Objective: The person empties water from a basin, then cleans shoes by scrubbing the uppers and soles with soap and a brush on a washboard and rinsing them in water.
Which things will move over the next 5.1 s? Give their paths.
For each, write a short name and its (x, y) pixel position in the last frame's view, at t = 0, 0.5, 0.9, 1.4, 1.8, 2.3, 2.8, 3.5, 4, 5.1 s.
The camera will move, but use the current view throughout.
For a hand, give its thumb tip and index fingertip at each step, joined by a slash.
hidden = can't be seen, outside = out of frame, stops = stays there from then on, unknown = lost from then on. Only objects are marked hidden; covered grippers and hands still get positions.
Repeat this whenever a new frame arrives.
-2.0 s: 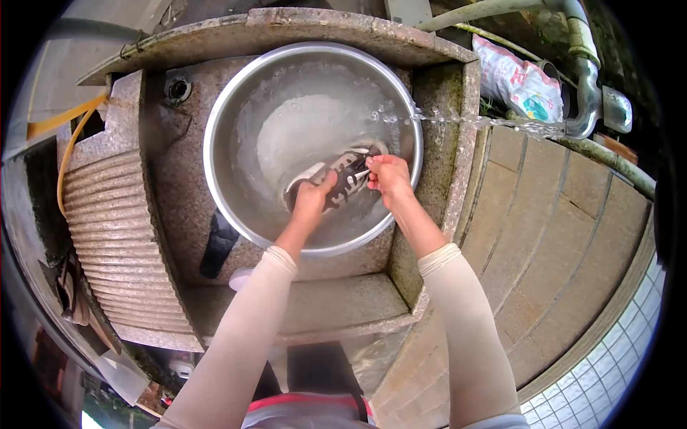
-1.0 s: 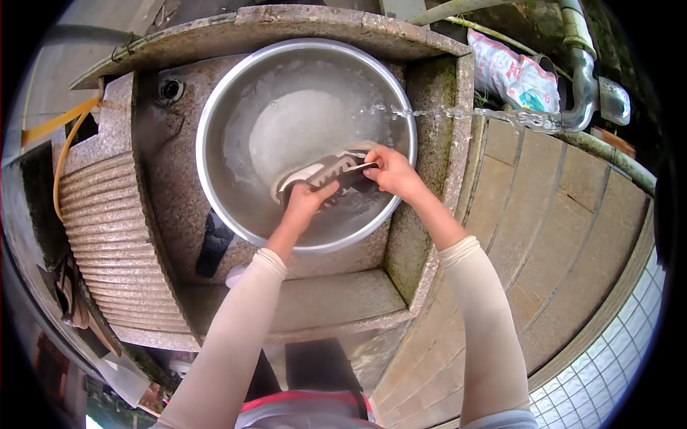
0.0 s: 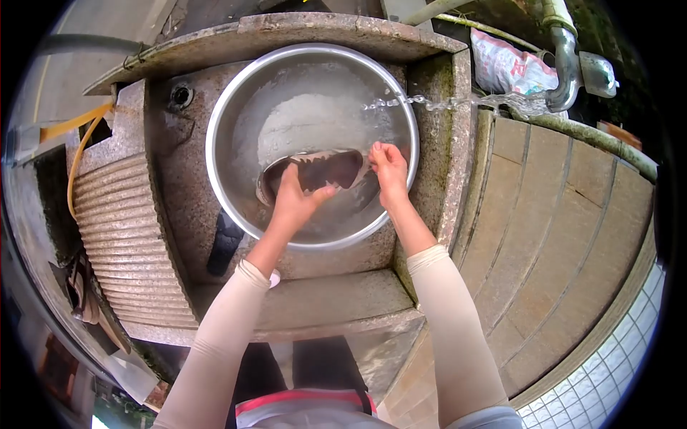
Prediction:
brown and beige sneaker: (318, 176) (320, 174) (443, 317) hidden hidden hidden hidden outside (121, 279) (131, 262)
white oval scrub brush: (273, 279) (273, 279) (273, 279) (273, 279) (273, 279) (273, 279) (273, 279) (273, 279) (245, 285) (116, 287)
left hand: (330, 186)/(306, 164) (341, 197)/(322, 181) (397, 317)/(401, 261) outside unknown
right hand: (371, 144)/(370, 146) (362, 178)/(373, 174) (431, 381)/(520, 322) unknown

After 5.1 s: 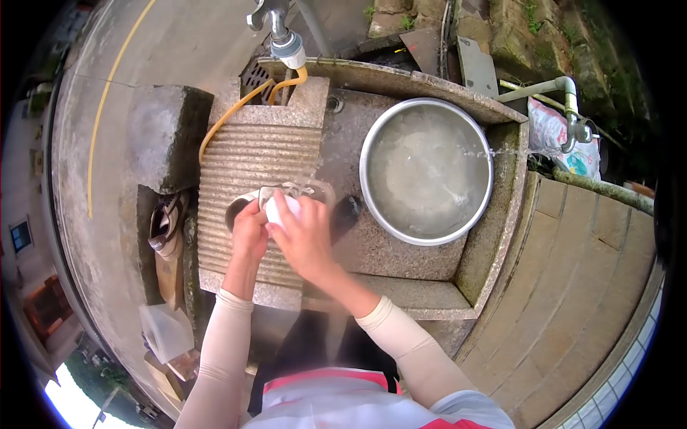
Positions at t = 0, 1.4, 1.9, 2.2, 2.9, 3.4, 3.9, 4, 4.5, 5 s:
white oval scrub brush: (282, 210) (258, 169) (257, 145) (268, 162) (350, 234) (343, 208) (341, 198) (323, 204) (269, 263) (261, 214)
left hand: (264, 202)/(272, 193) (267, 209)/(268, 187) (268, 209)/(267, 188) (266, 206)/(267, 185) (267, 216)/(268, 198) (252, 191)/(266, 201) (297, 236)/(279, 219) (293, 220)/(288, 212) (246, 210)/(264, 206) (257, 218)/(264, 215)
right hand: (274, 217)/(284, 184) (251, 181)/(255, 159) (250, 157)/(257, 135) (259, 174)/(262, 150) (360, 217)/(365, 205) (341, 192)/(349, 173) (332, 187)/(343, 164) (314, 209)/(331, 180) (262, 269)/(258, 245) (254, 224)/(247, 202)

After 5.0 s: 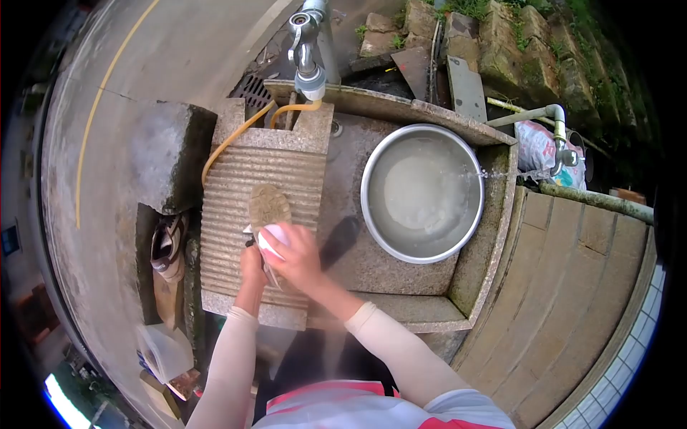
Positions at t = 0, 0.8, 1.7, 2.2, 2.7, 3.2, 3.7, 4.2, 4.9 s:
brown and beige sneaker: (269, 223) (280, 223) (272, 220) (273, 207) (268, 217) (272, 205) stops
white oval scrub brush: (274, 239) (383, 187) (275, 180) (258, 217) (252, 166) (281, 140) (275, 144) (274, 181) (268, 133)
left hand: (261, 240)/(267, 238) (256, 213)/(265, 217) (288, 245)/(252, 207) (286, 241)/(246, 207) (284, 239)/(249, 207) (283, 243)/(247, 211) (283, 240)/(248, 207) (283, 241)/(247, 207) (280, 241)/(245, 212)
right hand: (265, 248)/(260, 227) (370, 191)/(380, 173) (265, 176)/(265, 155) (248, 221)/(241, 202) (244, 185)/(239, 167) (272, 161)/(270, 139) (268, 160)/(267, 140) (265, 187)/(260, 168) (259, 152)/(256, 136)

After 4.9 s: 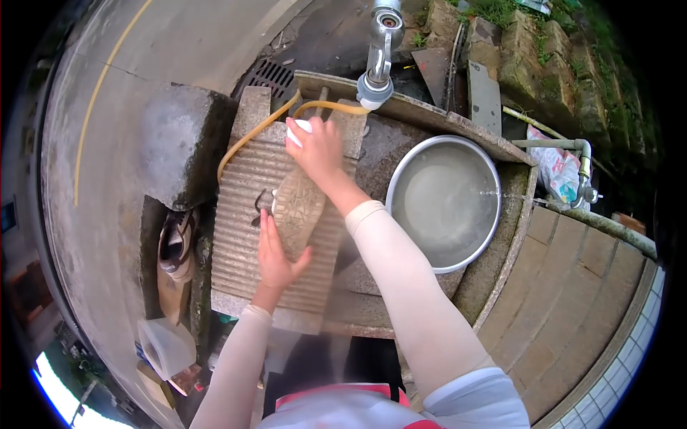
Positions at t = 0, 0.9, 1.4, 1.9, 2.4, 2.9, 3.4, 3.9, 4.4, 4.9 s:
brown and beige sneaker: (297, 209) (299, 213) (271, 243) (301, 247) (307, 205) (307, 205) (306, 213) (306, 211) stops
white oval scrub brush: (299, 132) (343, 218) (364, 239) (450, 217) (306, 226) (301, 207) (296, 167) (291, 144) (304, 133) (315, 152)
left hand: (304, 248)/(269, 217) (322, 218)/(301, 164) (275, 232)/(232, 192) (279, 275)/(289, 227) (321, 257)/(285, 205) (320, 245)/(282, 216) stops
right hand: (288, 151)/(286, 133) (345, 207)/(355, 187) (359, 235)/(367, 206) (439, 214)/(454, 204) (301, 236)/(302, 209) (295, 219)/(289, 194) (294, 183)/(290, 160) (285, 171)/(279, 145) (292, 162)/(290, 138) (305, 171)/(306, 146)

